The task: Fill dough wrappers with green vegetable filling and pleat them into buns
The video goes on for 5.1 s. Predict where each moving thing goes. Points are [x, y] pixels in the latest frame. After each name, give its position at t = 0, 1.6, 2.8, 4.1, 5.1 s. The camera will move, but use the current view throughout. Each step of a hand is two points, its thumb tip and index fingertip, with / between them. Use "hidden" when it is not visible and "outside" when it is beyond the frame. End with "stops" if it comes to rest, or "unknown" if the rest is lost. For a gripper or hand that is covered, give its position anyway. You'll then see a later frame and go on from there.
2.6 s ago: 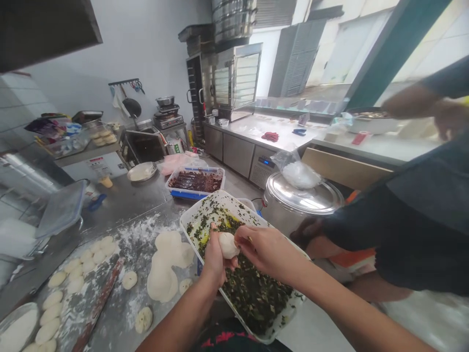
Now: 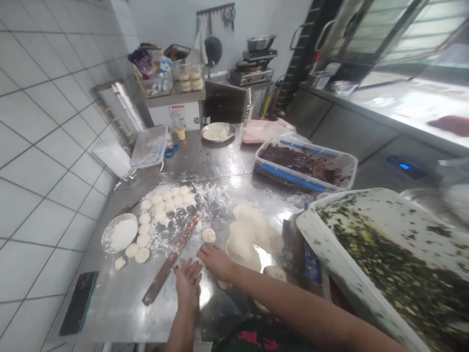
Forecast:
round dough wrapper / bun: hidden [333, 276] [397, 280] [465, 322] outside
left hand: [177, 263]/[191, 260] [349, 288]/[324, 259] [413, 302]/[378, 256] [451, 299]/[445, 285] outside
right hand: [206, 264]/[200, 259] outside outside outside outside

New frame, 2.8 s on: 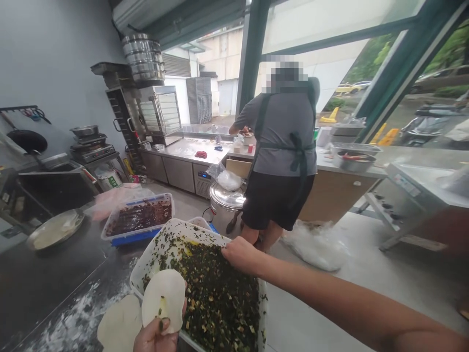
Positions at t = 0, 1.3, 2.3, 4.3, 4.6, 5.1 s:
round dough wrapper / bun: [163, 299] [171, 312] [188, 293] [177, 296] [172, 295] [188, 293]
flat metal filling spatula: hidden hidden [192, 300] hidden [218, 301] [197, 285]
left hand: [167, 314]/[157, 286] [159, 305]/[164, 291] [173, 282]/[183, 273] [164, 286]/[168, 276] [159, 287]/[164, 277] [173, 283]/[181, 273]
right hand: [231, 253]/[232, 257] [242, 295]/[242, 300] [235, 299]/[206, 293] [228, 288]/[226, 295] [228, 290]/[225, 297] [218, 280]/[204, 275]

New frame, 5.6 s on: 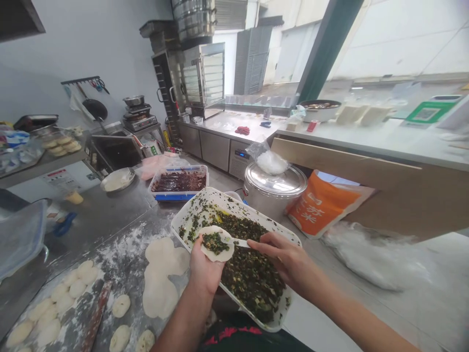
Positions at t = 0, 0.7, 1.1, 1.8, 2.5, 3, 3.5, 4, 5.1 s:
round dough wrapper / bun: [216, 243] [211, 246] [213, 244] [215, 237] [219, 242] [221, 244] [221, 245] [230, 252] [248, 269]
flat metal filling spatula: [240, 242] [257, 263] [262, 246] [245, 241] [251, 234] [241, 240] [244, 249] [278, 253] hidden
left hand: [206, 233]/[213, 228] [201, 236]/[206, 230] [204, 235]/[207, 228] [204, 230]/[210, 224] [207, 234]/[211, 228] [209, 235]/[214, 229] [211, 235]/[216, 230] [220, 237]/[223, 234] [249, 260]/[251, 248]
right hand: [271, 256]/[244, 243] [267, 259]/[255, 261] [275, 248]/[264, 250] [269, 250]/[251, 241] [273, 250]/[259, 236] [264, 253]/[249, 243] [257, 255]/[258, 256] [298, 247]/[297, 256] [247, 247]/[241, 244]

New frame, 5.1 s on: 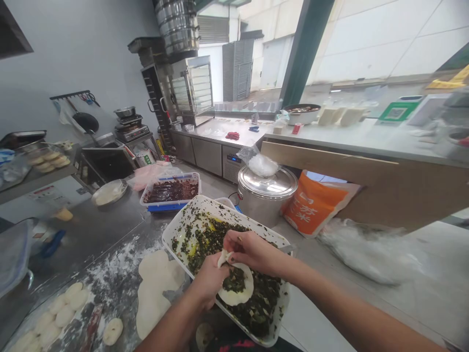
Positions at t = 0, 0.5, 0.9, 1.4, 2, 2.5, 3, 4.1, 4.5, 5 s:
round dough wrapper / bun: [235, 281] [229, 264] [232, 276] [222, 255] [224, 266] [219, 248] [224, 262] [224, 254] stops
left hand: [237, 270]/[238, 257] [227, 252]/[228, 244] [232, 270]/[240, 255] [222, 249]/[221, 235] [227, 266]/[233, 254] [223, 252]/[220, 233] [228, 265]/[233, 251] [227, 253]/[231, 242] [224, 253]/[224, 237] [213, 232]/[228, 238]
right hand: [233, 257]/[227, 254] [233, 249]/[233, 252] [233, 254]/[232, 257] [230, 237]/[233, 242] [228, 249]/[224, 251] [227, 239]/[225, 238] [230, 249]/[224, 250] [231, 248]/[227, 247] [229, 243]/[229, 245] [231, 242]/[233, 247]

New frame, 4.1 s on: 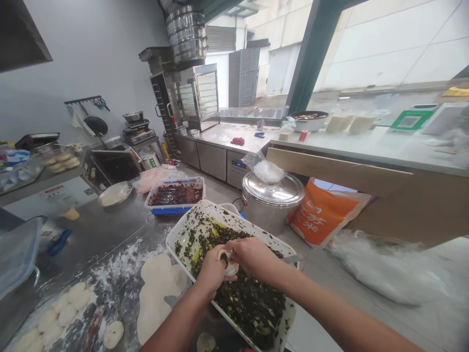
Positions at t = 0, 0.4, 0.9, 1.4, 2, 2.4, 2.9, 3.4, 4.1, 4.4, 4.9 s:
round dough wrapper / bun: [228, 261] [228, 260] [228, 258] [225, 265] [222, 263] [221, 262] [219, 263] [219, 261] [220, 262] [220, 267] [220, 266]
left hand: [231, 260]/[235, 249] [228, 260]/[228, 243] [217, 238]/[232, 245] [214, 238]/[230, 246] [209, 241]/[229, 248] [206, 242]/[226, 246] [205, 244]/[224, 252] [204, 246]/[224, 247] [205, 243]/[223, 244] [206, 244]/[225, 258] [204, 244]/[226, 254]
right hand: [235, 255]/[231, 254] [233, 250]/[233, 252] [236, 249]/[237, 255] [232, 257]/[237, 262] [230, 256]/[230, 259] [230, 253]/[231, 258] [228, 254]/[229, 259] [231, 256]/[230, 260] [230, 252]/[229, 256] [233, 260]/[232, 268] [231, 254]/[225, 259]

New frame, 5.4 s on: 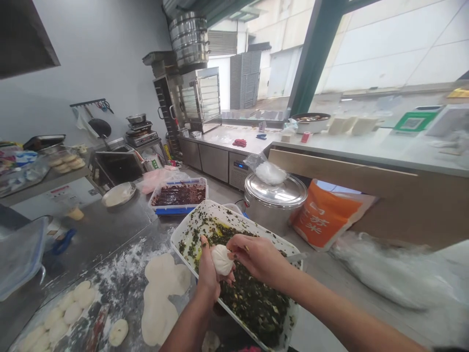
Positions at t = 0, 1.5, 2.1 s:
round dough wrapper / bun: [222, 259] [213, 266] [219, 268]
small yellowish egg: hidden [294, 222] [309, 244]
left hand: [208, 240]/[230, 256] [207, 254]/[220, 254] [213, 254]/[225, 255]
right hand: [237, 251]/[230, 254] [304, 231]/[303, 228] [328, 259]/[321, 246]

